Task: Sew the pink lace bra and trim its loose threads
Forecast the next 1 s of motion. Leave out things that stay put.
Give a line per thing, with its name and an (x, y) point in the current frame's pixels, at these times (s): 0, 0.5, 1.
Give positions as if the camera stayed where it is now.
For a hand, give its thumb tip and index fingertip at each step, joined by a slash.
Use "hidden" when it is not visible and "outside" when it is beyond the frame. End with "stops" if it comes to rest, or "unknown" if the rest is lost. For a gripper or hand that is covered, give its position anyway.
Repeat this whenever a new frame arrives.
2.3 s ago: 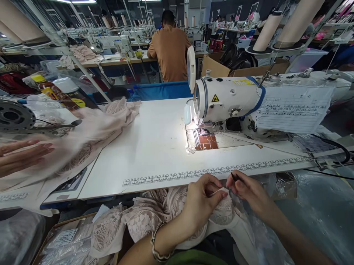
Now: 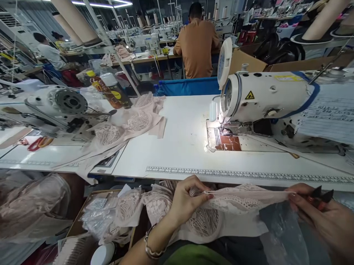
pink lace bra: (226, 212) (242, 223) (206, 262)
left hand: (214, 195)/(208, 194) (235, 235)/(230, 234) (164, 250)/(161, 263)
right hand: (287, 190)/(287, 192) (256, 229)/(252, 230) (236, 220)/(248, 235)

